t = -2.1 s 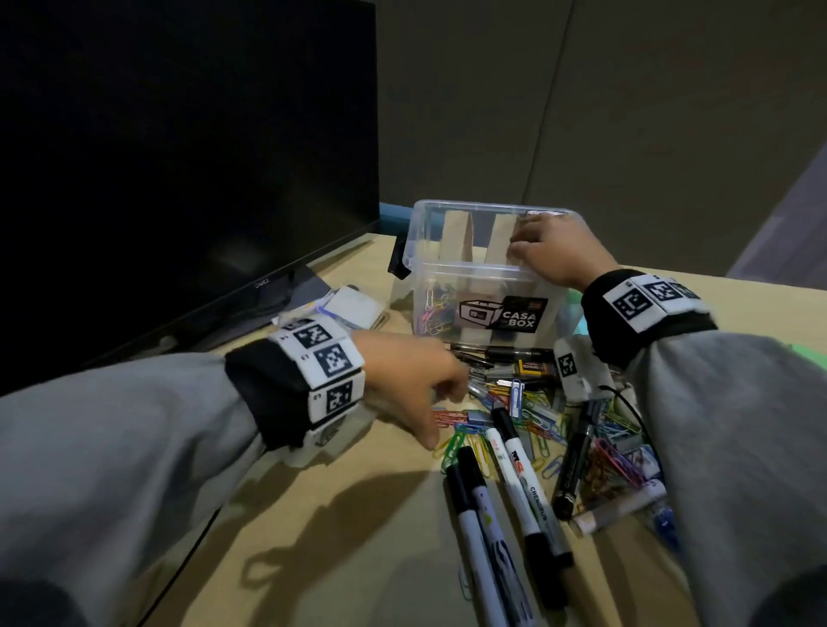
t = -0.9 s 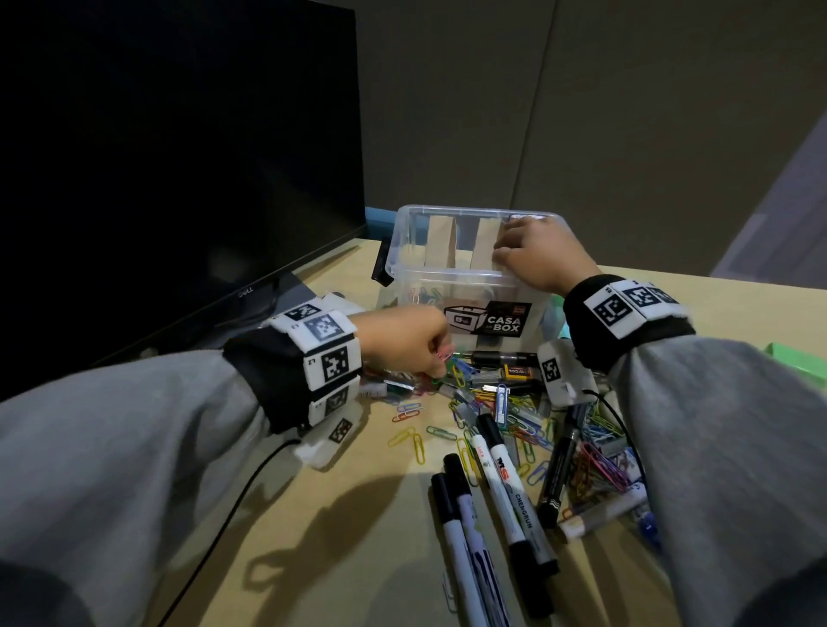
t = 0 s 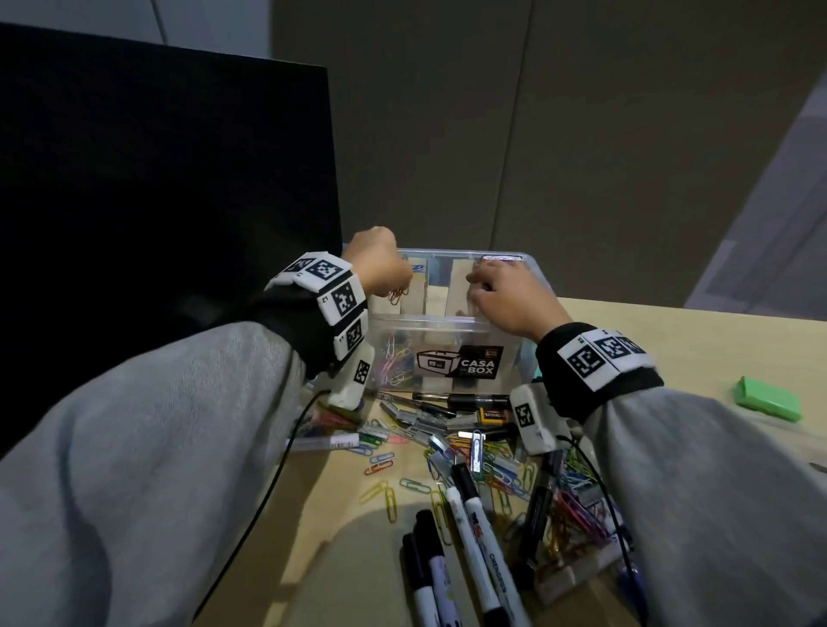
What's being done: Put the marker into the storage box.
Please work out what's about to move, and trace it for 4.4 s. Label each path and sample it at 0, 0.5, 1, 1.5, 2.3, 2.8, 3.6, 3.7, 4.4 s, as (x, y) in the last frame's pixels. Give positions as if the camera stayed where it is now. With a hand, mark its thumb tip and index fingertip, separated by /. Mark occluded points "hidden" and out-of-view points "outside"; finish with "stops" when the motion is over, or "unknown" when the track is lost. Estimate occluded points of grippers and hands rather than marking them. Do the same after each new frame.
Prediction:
bunch of colored paper clips: (397, 295) (393, 360) stops
white marker with red logo: (488, 543) (488, 543) (488, 543) (480, 518) (445, 456) (470, 439) (441, 268) (441, 271) hidden
white marker with long black cap: (476, 562) (476, 562) (476, 562) (486, 566) (454, 496) stops
pair of white markers with black caps: (430, 580) (430, 580) outside (463, 601) (422, 511) stops
left hand: (400, 273)/(395, 273) (434, 293)/(436, 282) (387, 626)/(515, 523) (437, 537)/(520, 550) (415, 424)/(462, 414) (438, 422)/(446, 409) (460, 281)/(433, 247) (460, 281)/(433, 248) (430, 461)/(453, 446)
right hand: (474, 287)/(466, 272) (475, 290)/(465, 277) (472, 288)/(467, 278) (469, 290)/(464, 287) (469, 291)/(464, 288) (469, 288)/(463, 291) (484, 238)/(466, 265) (483, 238)/(466, 265) (478, 244)/(467, 273)

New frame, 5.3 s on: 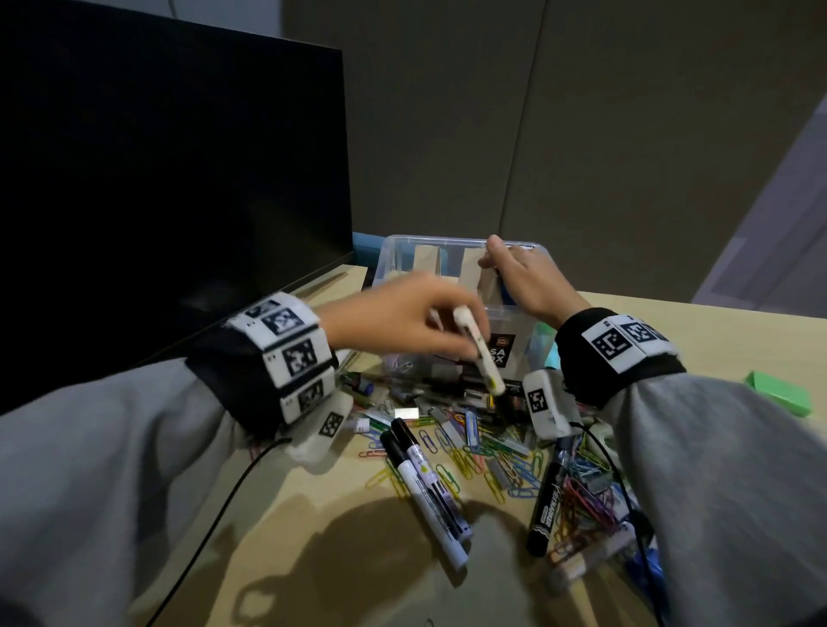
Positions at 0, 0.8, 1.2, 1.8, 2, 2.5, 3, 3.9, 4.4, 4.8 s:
white marker with long black cap: (477, 346) (455, 259) hidden hidden hidden hidden hidden hidden hidden hidden
pair of white markers with black caps: (425, 493) (425, 493) (425, 493) (431, 497) (434, 495) (486, 364) (488, 238) (458, 240) hidden hidden
left hand: (476, 350)/(487, 339) (466, 233)/(459, 211) (470, 279)/(473, 267) (400, 478)/(440, 461) (402, 477)/(433, 461) (457, 403)/(459, 383) (503, 272)/(491, 260) (464, 245)/(447, 238) (485, 249)/(454, 252) (440, 252)/(417, 242)
right hand: (490, 233)/(479, 261) (490, 234)/(477, 264) (489, 236)/(479, 272) (488, 239)/(479, 270) (486, 239)/(479, 273) (492, 236)/(480, 258) (489, 240)/(486, 227) (487, 259)/(489, 235) (510, 250)/(501, 230) (540, 306)/(540, 306)

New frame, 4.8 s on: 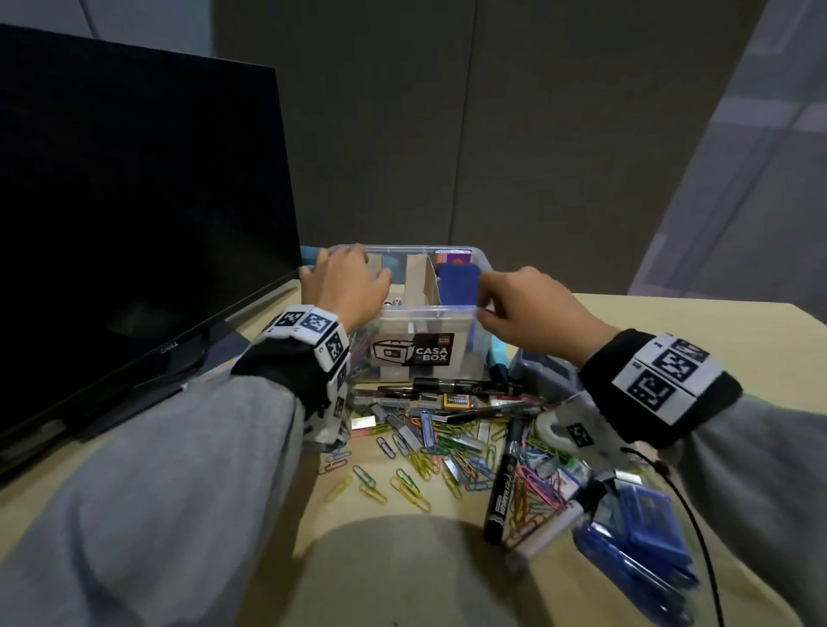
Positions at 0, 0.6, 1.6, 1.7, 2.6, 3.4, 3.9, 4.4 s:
black marker with white lettering: (504, 481) (491, 481) (476, 358) (469, 332) (445, 256) hidden hidden hidden
left hand: (385, 261)/(363, 253) (377, 270)/(360, 281) stops
right hand: (481, 307)/(482, 307) (502, 488)/(478, 464) (463, 373)/(470, 373) (456, 351)/(473, 357) (422, 236)/(424, 248) (425, 269)/(416, 251) (445, 298)/(439, 301) (474, 387)/(469, 376)

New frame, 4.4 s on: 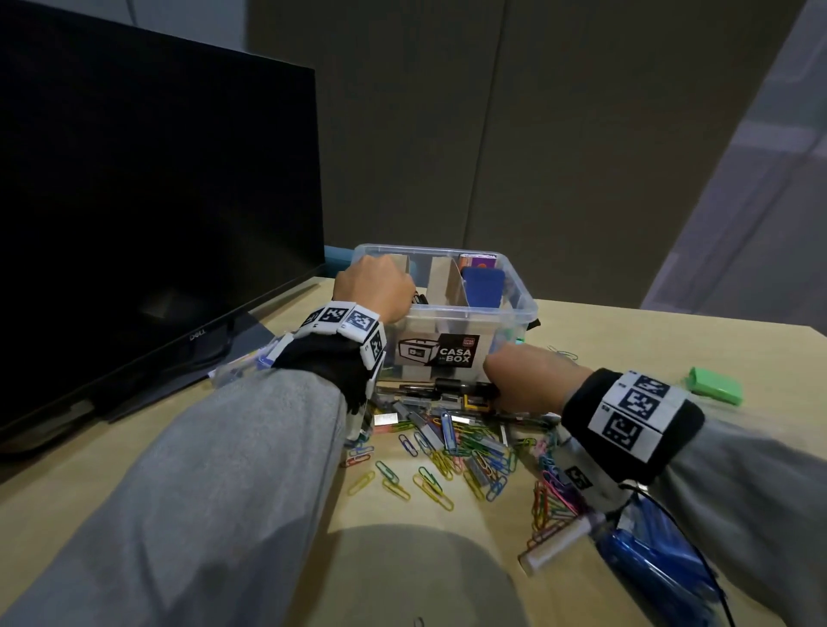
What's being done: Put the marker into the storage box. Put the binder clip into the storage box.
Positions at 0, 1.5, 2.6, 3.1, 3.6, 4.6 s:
black marker: (470, 388) (448, 268) hidden hidden hidden hidden
small clear hinged plastic case: (271, 361) (271, 361) (271, 361) (271, 361) (271, 361) (304, 352)
left hand: (399, 269)/(390, 283) (392, 267)/(388, 279) (399, 261)/(398, 276) (392, 322)/(396, 322) (393, 447)/(399, 399) (279, 402)/(278, 396)
right hand: (497, 389)/(491, 378) (441, 237)/(456, 222) (444, 286)/(444, 291) (411, 346)/(412, 349) (403, 427)/(405, 409) (385, 414)/(390, 391)

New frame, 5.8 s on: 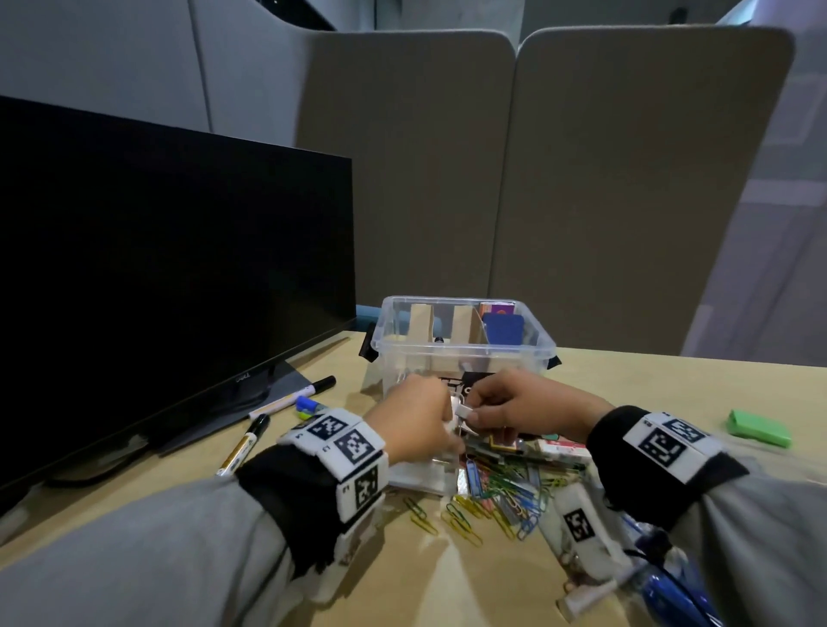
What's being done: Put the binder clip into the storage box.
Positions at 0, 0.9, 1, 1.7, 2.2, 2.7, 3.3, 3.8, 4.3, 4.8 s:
small clear hinged plastic case: (424, 468) (417, 456) (417, 456) (417, 456) (417, 456) (416, 440) (424, 445) (429, 456) (430, 461) (425, 463)
silver staple strip: (460, 411) (437, 398) (436, 399) (420, 398) (413, 419) (402, 454) (405, 462) (409, 468) hidden hidden
left hand: (467, 443)/(451, 425) (421, 399)/(429, 399) (417, 401)/(425, 397) (413, 404)/(413, 398) (414, 421)/(409, 412) (392, 456)/(384, 454) (396, 462)/(397, 457) (395, 464)/(396, 465) stops
right hand: (463, 417)/(472, 426) (452, 396)/(452, 405) (453, 396)/(453, 405) (433, 411)/(431, 400) (411, 430)/(408, 421) (417, 457)/(412, 454) (421, 454)/(417, 457) (424, 435)/(422, 442) (407, 467)/(395, 463) (401, 438)/(412, 441)

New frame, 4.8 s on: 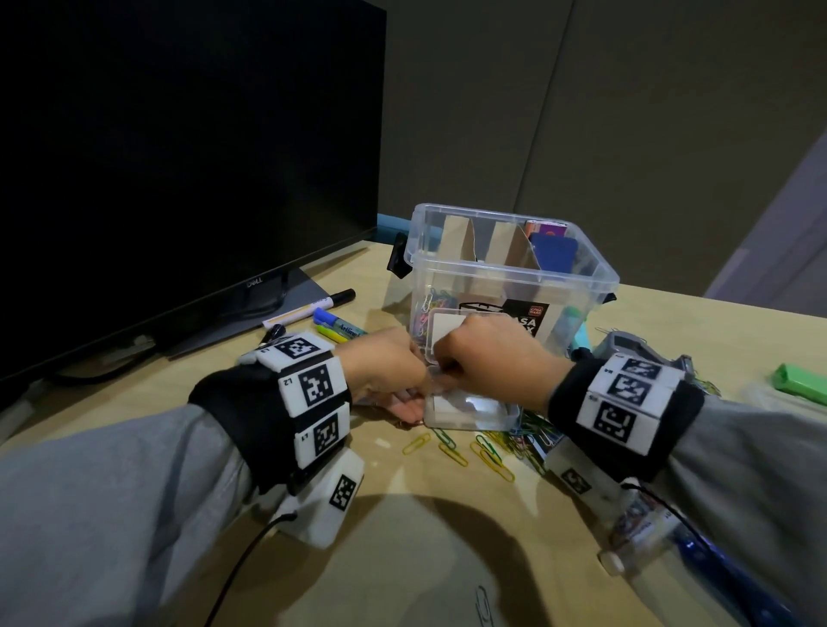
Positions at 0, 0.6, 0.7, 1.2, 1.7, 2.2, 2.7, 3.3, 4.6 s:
small clear hinged plastic case: (463, 394) (465, 374) (464, 374) (467, 375) (483, 390) stops
silver staple strip: hidden hidden hidden (485, 397) (481, 384) (481, 359) (472, 357) (483, 375) (478, 361)
left hand: (421, 391)/(425, 389) (427, 389)/(424, 390) (427, 389)/(423, 390) (429, 389)/(425, 389) (443, 361)/(446, 361) (474, 359)/(484, 357) (463, 354)/(467, 351) (460, 374)/(471, 369) (463, 366)/(472, 358)
right hand: (431, 364)/(442, 367) (484, 383)/(487, 366) (483, 385)/(488, 369) (482, 395)/(486, 389) (479, 393)/(483, 391) (472, 359)/(476, 359) (547, 357)/(548, 364) (513, 387)/(518, 380) (483, 362)/(472, 353)

